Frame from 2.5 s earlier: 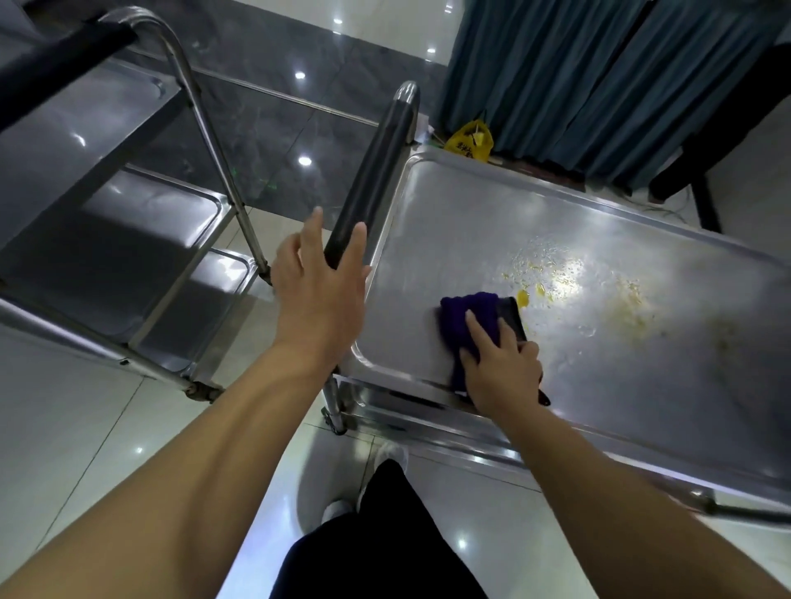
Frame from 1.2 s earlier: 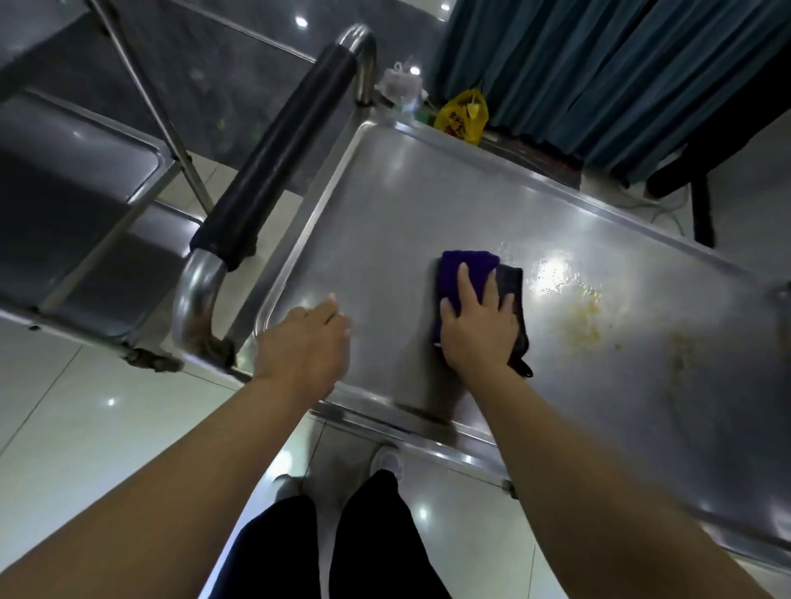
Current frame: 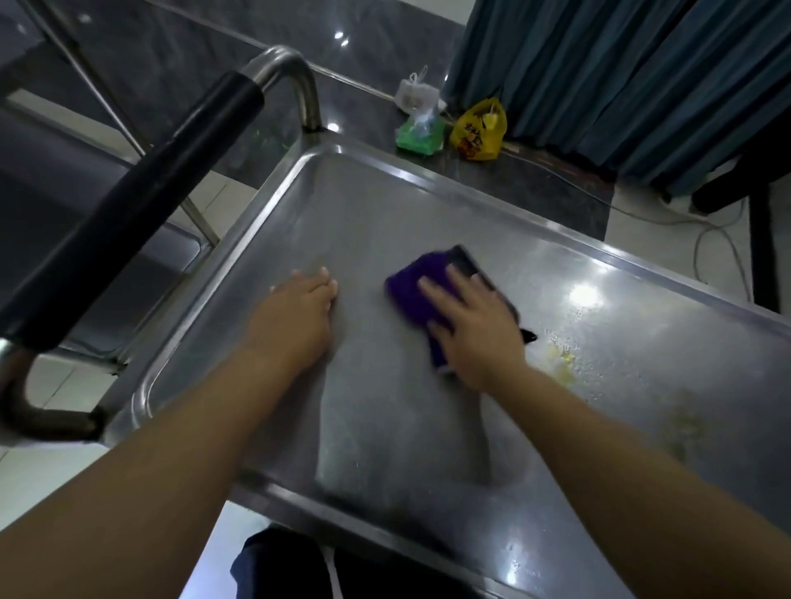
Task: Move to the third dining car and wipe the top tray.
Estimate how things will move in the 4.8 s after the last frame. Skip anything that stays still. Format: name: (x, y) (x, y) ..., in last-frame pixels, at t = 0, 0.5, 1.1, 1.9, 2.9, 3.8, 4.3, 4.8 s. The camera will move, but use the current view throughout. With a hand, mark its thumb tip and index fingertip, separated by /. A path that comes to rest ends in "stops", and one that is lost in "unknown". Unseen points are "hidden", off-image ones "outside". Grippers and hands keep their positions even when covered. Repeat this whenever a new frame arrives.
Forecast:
purple and black cleaning cloth: (450, 301) (484, 217) (503, 219) (516, 303) (608, 286) (628, 376) (611, 417) (624, 506)
left hand: (324, 300)/(332, 279) (344, 296)/(337, 281) (356, 291)/(344, 276) (403, 281)/(397, 264) (456, 301)/(439, 266) (416, 392)/(407, 362) (392, 443)/(390, 405) (394, 464)/(397, 420)
right hand: (430, 315)/(426, 274) (463, 221)/(473, 184) (480, 221)/(492, 188) (487, 305)/(505, 267) (581, 281)/(602, 253) (601, 373)/(621, 336) (583, 417)/(603, 376) (594, 499)/(624, 455)

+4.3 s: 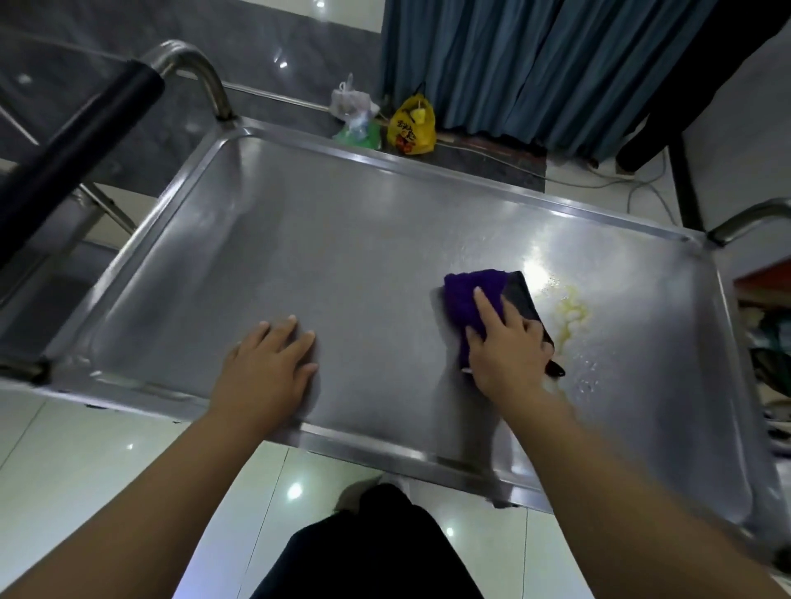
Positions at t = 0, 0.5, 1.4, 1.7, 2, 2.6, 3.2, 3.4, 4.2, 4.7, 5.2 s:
purple and black cleaning cloth: (494, 320) (508, 386) (424, 447) (574, 443) (507, 423) (552, 332) (583, 285) (600, 282) (556, 244) (528, 207) (550, 234)
left hand: (306, 371)/(302, 342) (305, 385)/(309, 352) (287, 416)/(297, 399) (332, 402)/(326, 387) (423, 379)/(423, 345) (434, 369)/(421, 349) (434, 359)/(417, 354) (439, 348)/(418, 353) (461, 266)/(443, 245) (466, 264)/(440, 249) (510, 250)/(493, 225)
right hand: (472, 324)/(485, 287) (483, 386)/(504, 345) (408, 469)/(408, 419) (550, 438)/(574, 401) (493, 445)/(492, 398) (539, 345)/(538, 306) (564, 289)/(568, 254) (571, 282)/(581, 250) (540, 250)/(542, 217) (511, 212)/(511, 181) (531, 244)/(532, 210)

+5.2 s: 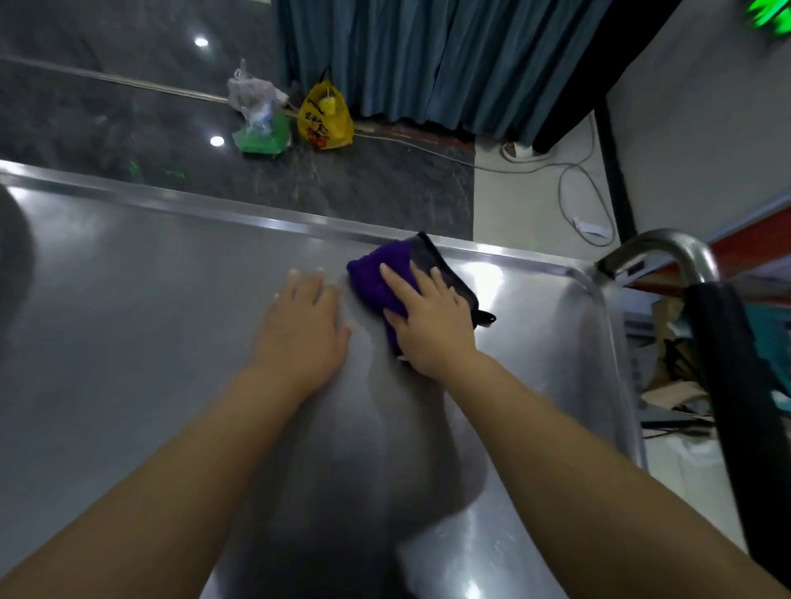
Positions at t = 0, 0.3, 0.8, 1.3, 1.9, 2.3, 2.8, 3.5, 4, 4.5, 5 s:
purple and black cleaning cloth: (408, 289) (542, 279) (576, 285) (557, 324) (554, 387) (582, 432) (585, 465) (579, 548) outside (612, 484) outside
left hand: (353, 320)/(335, 283) (389, 322)/(372, 286) (400, 332)/(382, 285) (383, 351)/(371, 312) (389, 450)/(384, 397) (384, 448)/(380, 398) (370, 522)/(363, 468) (374, 582)/(368, 515) (362, 585)/(359, 526) (365, 581)/(361, 520) outside/(360, 537)
right hand: (385, 304)/(384, 259) (520, 279)/(543, 244) (551, 286)/(571, 251) (533, 325)/(553, 290) (520, 389)/(542, 347) (549, 435)/(573, 393) (557, 475)/(575, 426) (537, 548)/(554, 492) outside/(578, 585) (584, 487)/(598, 435) outside

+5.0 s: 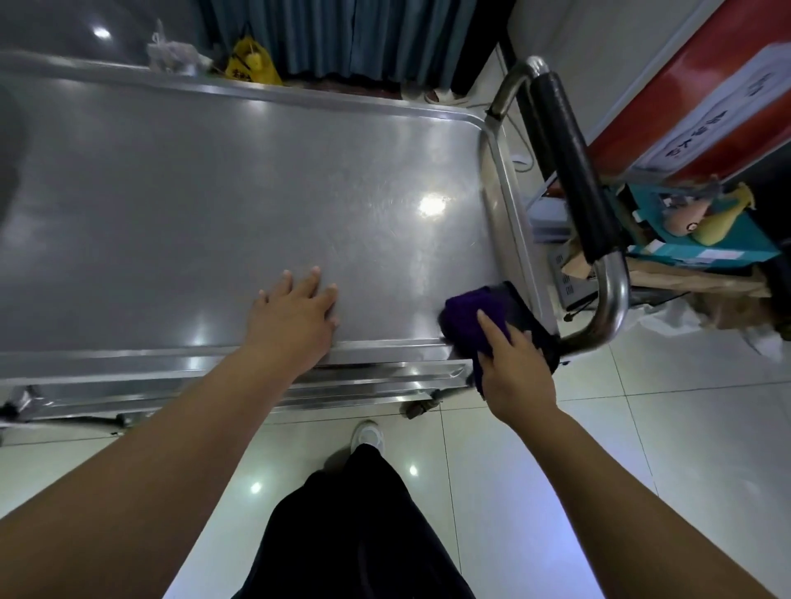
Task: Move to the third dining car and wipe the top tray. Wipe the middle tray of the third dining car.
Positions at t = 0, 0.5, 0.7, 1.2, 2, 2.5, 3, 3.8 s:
purple and black cleaning cloth: (494, 331) (348, 393) (355, 479) outside outside (73, 464) (92, 384) (47, 367)
left hand: (334, 314)/(332, 284) (217, 460)/(218, 436) (187, 536)/(187, 507) outside/(202, 596) outside (28, 459)/(18, 439) (6, 438)/outside outside
right hand: (481, 346)/(485, 306) (357, 417)/(336, 371) (367, 468)/(341, 432) outside/(230, 596) (40, 555)/(32, 529) (91, 472)/(93, 425) (80, 387)/(83, 362) (46, 370)/(21, 350)

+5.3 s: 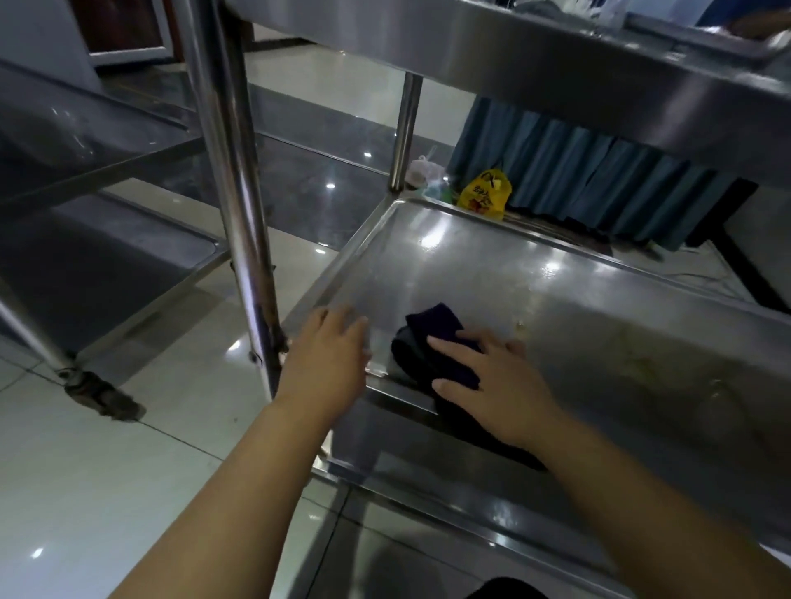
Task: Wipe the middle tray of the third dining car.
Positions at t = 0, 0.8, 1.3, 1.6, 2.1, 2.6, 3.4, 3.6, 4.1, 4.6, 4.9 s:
purple and black cleaning cloth: (442, 364) (531, 347) (556, 384) (618, 409) (612, 411) (646, 374) (633, 386) (709, 420) outside outside (783, 455)
left hand: (363, 346)/(359, 325) (369, 346)/(365, 336) (369, 348)/(366, 337) (367, 349)/(361, 340) (517, 391)/(509, 384) (524, 394)/(506, 386) (527, 399)/(509, 390) (546, 399)/(521, 395) (663, 452)/(637, 428) (682, 453)/(632, 425) (701, 450)/(662, 425)
right hand: (435, 377)/(432, 331) (506, 343)/(529, 312) (534, 387)/(554, 349) (609, 410)/(627, 376) (601, 423)/(618, 381) (626, 366)/(647, 340) (635, 391)/(634, 353) (698, 416)/(710, 382) outside outside outside

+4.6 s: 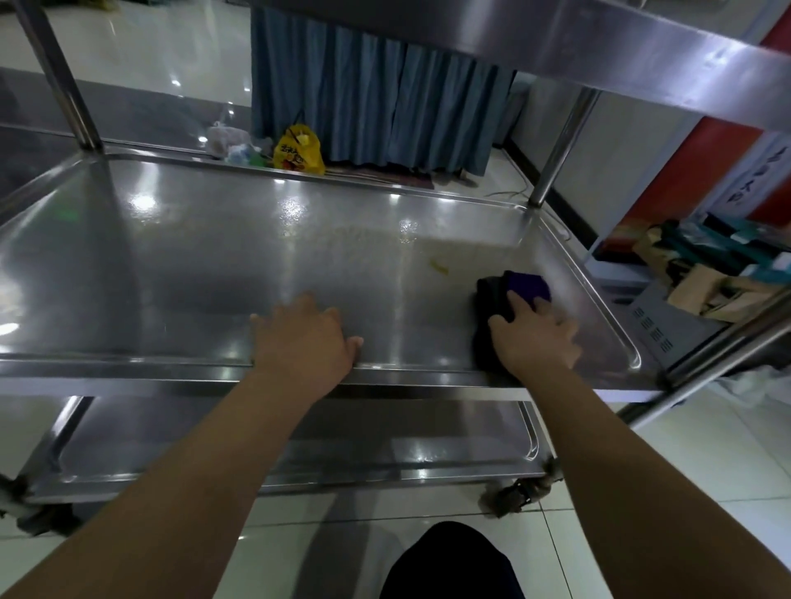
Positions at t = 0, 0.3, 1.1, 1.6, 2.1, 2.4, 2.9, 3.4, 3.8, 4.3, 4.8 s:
purple and black cleaning cloth: (512, 316) (466, 309) (425, 286) (512, 316) (571, 332) (541, 318) (515, 270) (568, 311) (552, 343) (464, 343) (452, 389)
left hand: (358, 334)/(327, 325) (379, 326)/(359, 317) (392, 317)/(378, 306) (446, 321)/(437, 310) (445, 319)/(437, 303) (446, 319)/(436, 304) (443, 325)/(442, 310) (444, 323)/(441, 316) (445, 324)/(430, 327) (351, 378)/(337, 371) (317, 372)/(318, 351)
right hand: (499, 316)/(512, 287) (476, 315)/(470, 281) (428, 294)/(418, 262) (515, 324)/(512, 289) (581, 339)/(580, 306) (543, 324)/(547, 291) (521, 274)/(521, 247) (574, 316)/(575, 289) (561, 356)/(560, 322) (457, 359)/(469, 323) (470, 400)/(444, 371)

